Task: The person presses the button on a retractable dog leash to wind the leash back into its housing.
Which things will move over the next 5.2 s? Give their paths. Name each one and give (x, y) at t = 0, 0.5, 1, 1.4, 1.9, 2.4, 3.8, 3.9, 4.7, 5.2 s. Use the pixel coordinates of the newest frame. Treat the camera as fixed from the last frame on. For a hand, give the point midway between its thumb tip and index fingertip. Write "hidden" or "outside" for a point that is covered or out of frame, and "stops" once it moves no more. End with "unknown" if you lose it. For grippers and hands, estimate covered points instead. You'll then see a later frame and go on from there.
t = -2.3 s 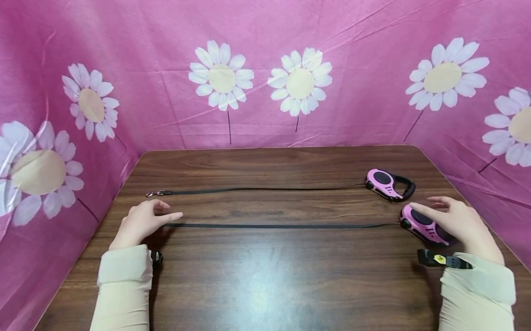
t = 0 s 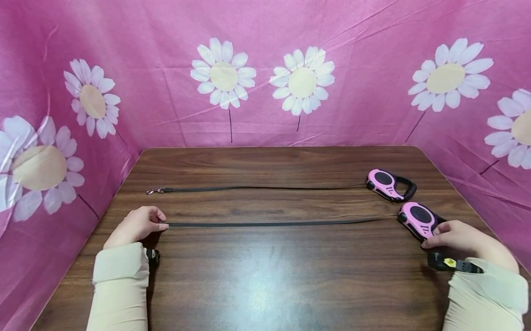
pink and black retractable dog leash: hidden (423, 220) (421, 207) (423, 205) (425, 200) (434, 194) (415, 189) (415, 187) (410, 186) (406, 186)
left hand: (166, 228) (166, 227) (168, 214) (164, 213) (159, 206) (158, 209) (151, 193) (151, 192) (148, 191) (154, 190)

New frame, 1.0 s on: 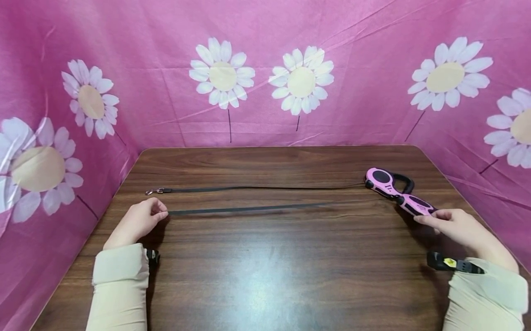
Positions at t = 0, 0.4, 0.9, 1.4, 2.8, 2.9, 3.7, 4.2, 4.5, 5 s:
pink and black retractable dog leash: (419, 208) (421, 205) (424, 201) (432, 195) (412, 188) (411, 186) (405, 186) (400, 185) (397, 186) (394, 185)
left hand: (167, 214) (163, 213) (158, 206) (157, 209) (150, 193) (150, 193) (146, 192) (153, 190) (155, 190) (158, 190)
right hand: (434, 225) (443, 210) (449, 207) (460, 203) (433, 200) (433, 200) (427, 201) (422, 203) (420, 204) (415, 204)

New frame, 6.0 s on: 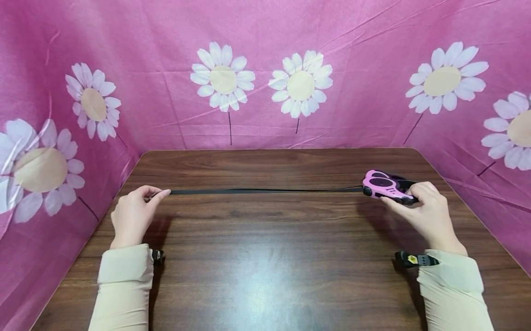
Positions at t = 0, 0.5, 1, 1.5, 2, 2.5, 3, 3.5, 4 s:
pink and black retractable dog leash: (386, 188) (384, 188) (382, 189) (379, 189) (377, 188) (375, 187) (373, 188) stops
left hand: (165, 191) (167, 191) (169, 192) (173, 192) (175, 192) (177, 193) (179, 193) (180, 194) (184, 194)
right hand: (408, 206) (407, 206) (405, 207) (402, 206) (397, 205) (392, 203) (390, 203) (389, 203) (386, 202)

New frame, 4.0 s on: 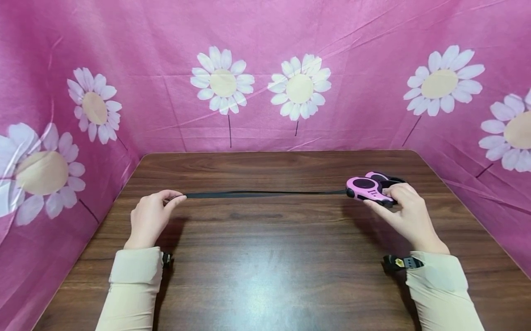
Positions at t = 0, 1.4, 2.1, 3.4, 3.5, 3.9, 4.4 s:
pink and black retractable dog leash: (369, 190) (360, 192) (356, 193) (352, 194) stops
left hand: (184, 196) (195, 198) (197, 198) (202, 200) stops
right hand: (384, 204) (376, 206) (371, 207) (368, 208) stops

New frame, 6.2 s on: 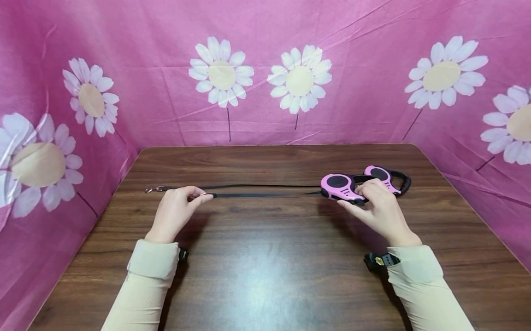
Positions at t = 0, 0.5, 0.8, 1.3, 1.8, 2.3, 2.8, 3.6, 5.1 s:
pink and black retractable dog leash: (344, 188) (342, 188) (340, 189) (339, 189) (337, 188) (334, 189) (331, 191) (326, 193) (318, 197)
left hand: (212, 197) (214, 197) (216, 197) (217, 197) (219, 197) (221, 198) (224, 200) (228, 202) (238, 207)
right hand: (357, 203) (357, 202) (353, 202) (353, 202) (351, 203) (349, 204) (345, 206) (340, 208) (331, 212)

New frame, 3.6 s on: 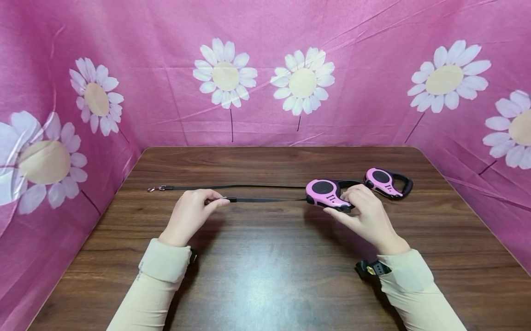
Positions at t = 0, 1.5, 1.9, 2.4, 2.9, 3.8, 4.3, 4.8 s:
pink and black retractable dog leash: (329, 194) (320, 198) (317, 199) (313, 201) (310, 201) (301, 204) (299, 203) (299, 210)
left hand: (230, 202) (240, 208) (243, 210) (251, 215) (257, 216) (268, 219) (270, 216) (270, 222)
right hand: (342, 210) (333, 213) (330, 215) (327, 217) (323, 217) (313, 219) (310, 217) (314, 225)

